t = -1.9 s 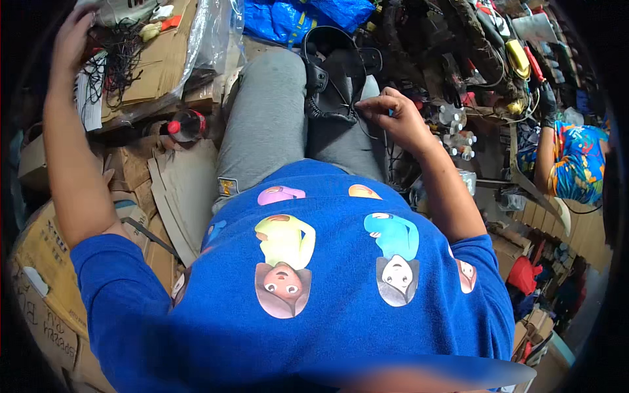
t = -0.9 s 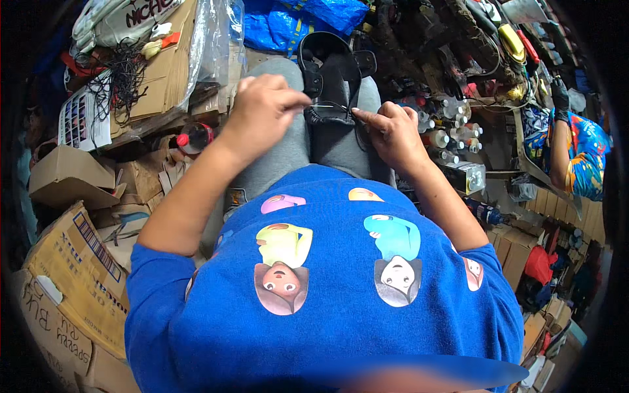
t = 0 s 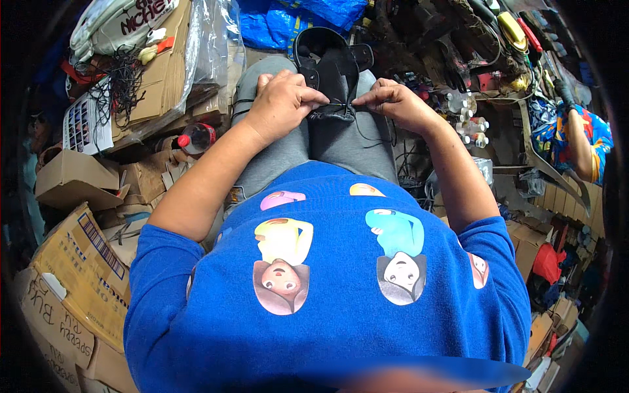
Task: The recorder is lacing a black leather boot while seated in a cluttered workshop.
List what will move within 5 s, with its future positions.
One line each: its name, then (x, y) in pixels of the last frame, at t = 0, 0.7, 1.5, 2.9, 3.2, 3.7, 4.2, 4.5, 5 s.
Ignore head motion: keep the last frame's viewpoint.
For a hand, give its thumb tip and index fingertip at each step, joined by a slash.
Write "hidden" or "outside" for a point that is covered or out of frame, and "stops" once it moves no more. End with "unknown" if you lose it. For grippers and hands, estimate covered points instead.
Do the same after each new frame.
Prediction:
black leather boot: (331, 76) (331, 75) (329, 69) (326, 66) (324, 72) (319, 71) (319, 71) (319, 71) (327, 78)
black lace: (342, 105) (342, 105) (345, 103) (355, 101) (336, 105) (259, 94) (332, 95) (360, 99) (351, 99)
left hand: (312, 106)/(324, 101) (312, 108)/(324, 104) (327, 109)/(326, 101) (321, 103)/(326, 101) (291, 105)/(300, 104) (353, 126)/(347, 132) unknown
right hand: (375, 112)/(356, 104) (370, 112)/(355, 104) (360, 111)/(352, 100) (373, 98)/(375, 92) (379, 101)/(374, 99) (394, 43)/(377, 57) (490, 157)/(492, 153) (416, 112)/(414, 103) (361, 99)/(358, 94)

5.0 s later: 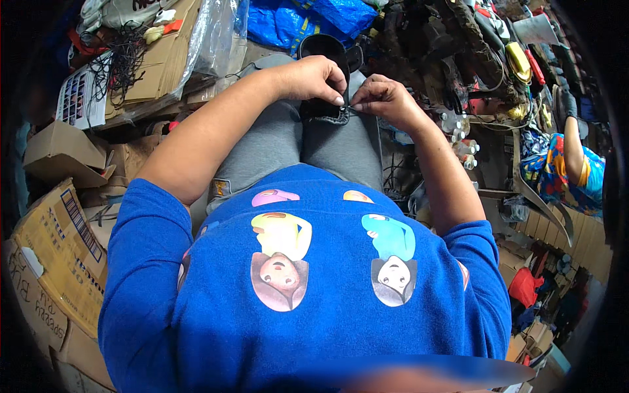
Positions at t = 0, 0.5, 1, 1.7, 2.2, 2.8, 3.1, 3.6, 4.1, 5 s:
black leather boot: (329, 84) (332, 70) (331, 86) (325, 79) (325, 79) (326, 88) (334, 84) (330, 87) (332, 98) (328, 96)
black lace: (348, 107) (348, 109) (345, 107) (333, 103) (335, 101) (368, 124) (365, 133) (352, 123) (362, 126) (357, 122)
left hand: (340, 105)/(338, 97) (331, 112)/(343, 108) (333, 106)/(342, 98) (254, 77)/(247, 85) (241, 33)/(240, 61) (354, 88)/(339, 77) (357, 105)/(351, 87) (353, 106)/(352, 95) (349, 108)/(349, 96) (340, 111)/(353, 99)
right hand: (358, 109)/(356, 103) (366, 119)/(356, 112) (359, 116)/(352, 110) (452, 133)/(435, 113) (420, 144)/(420, 148) (438, 132)/(432, 128) (385, 100)/(392, 98) (358, 130)/(370, 131) (379, 132)/(374, 124) (372, 125)/(364, 116)

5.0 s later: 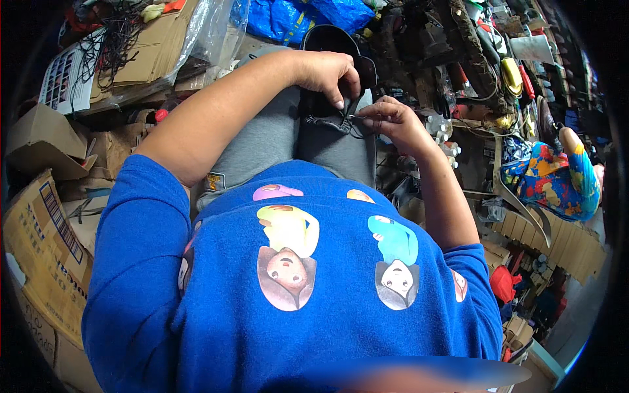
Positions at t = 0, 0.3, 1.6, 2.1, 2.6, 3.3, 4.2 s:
black leather boot: (330, 92) (332, 88) (332, 83) (331, 83) (329, 83) (327, 73) (327, 68)
black lace: (353, 120) (346, 117) (341, 117) (340, 117) (337, 118) (339, 105) (349, 113)
left hand: (337, 109)/(351, 97) (333, 110)/(349, 96) (313, 110)/(327, 108) (314, 111)/(327, 111) (314, 119)/(321, 110) (318, 102)/(314, 98) (324, 102)/(323, 101)
right hand: (368, 124)/(360, 115) (354, 121)/(353, 115) (364, 126)/(348, 116) (361, 126)/(346, 117) (352, 134)/(344, 117) (351, 109)/(356, 110) (364, 109)/(364, 103)

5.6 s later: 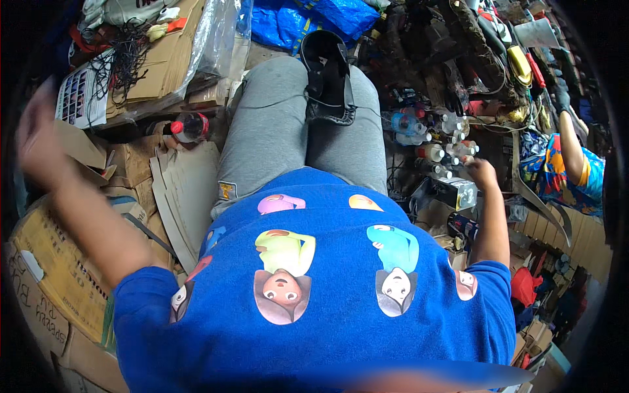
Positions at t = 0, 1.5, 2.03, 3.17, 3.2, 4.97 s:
black lace: (329, 104) (350, 108) (338, 109) (336, 101) (335, 101) (369, 88)
left hand: (46, 92)/(49, 86) (338, 103)/(349, 93) (256, 117)/(261, 107) (226, 40)/(234, 56) (226, 42)/(235, 53) (334, 133)/(339, 112)
right hand: (468, 169)/(470, 163) (363, 118)/(358, 113) (475, 111)/(461, 97) (443, 135)/(435, 134) (454, 131)/(444, 126) (553, 73)/(526, 27)

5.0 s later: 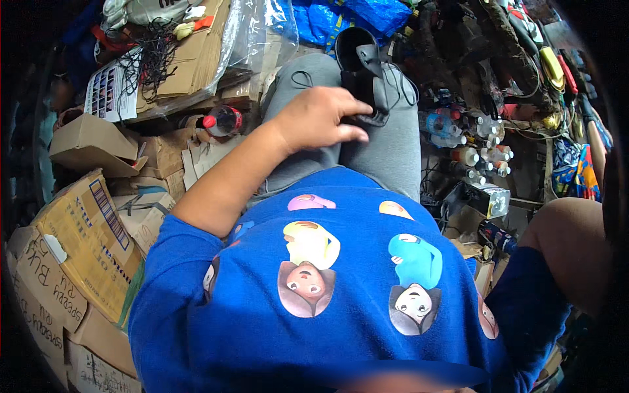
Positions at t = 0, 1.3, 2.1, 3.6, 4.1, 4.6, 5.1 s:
black lace: (395, 86) (400, 109) (394, 112) (362, 101) (355, 99) (373, 106) (373, 106)
left hand: (361, 133)/(366, 111) (383, 96)/(377, 86) (378, 94)/(383, 87) (133, 33)/(143, 14) (149, 45)/(149, 34) (345, 106)/(359, 100) (347, 106)/(361, 103)

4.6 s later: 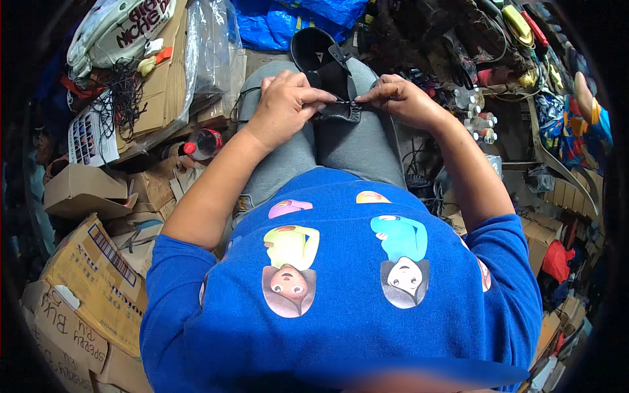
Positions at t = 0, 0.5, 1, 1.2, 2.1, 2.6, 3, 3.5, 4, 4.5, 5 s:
black lace: (345, 102) (345, 102) (343, 101) (350, 102) (367, 106) (372, 90) (353, 102) (329, 100) (329, 99) (336, 108) (370, 102)
left hand: (317, 107)/(329, 99) (319, 107)/(332, 101) (323, 109)/(329, 99) (329, 109)/(328, 100) (329, 102)/(330, 97) (331, 104)/(337, 99) (328, 105)/(334, 101) (243, 115)/(246, 109) (200, 122)/(202, 115) (112, 118)/(109, 109) (349, 102)/(347, 78)
right hand: (378, 108)/(359, 101) (374, 105)/(359, 101) (368, 111)/(355, 100) (361, 109)/(352, 99) (386, 116)/(390, 112) (399, 83)/(399, 75) (374, 100)/(374, 92) (427, 80)/(426, 80) (423, 108)/(418, 100) (485, 141)/(485, 135) (378, 101)/(373, 93)

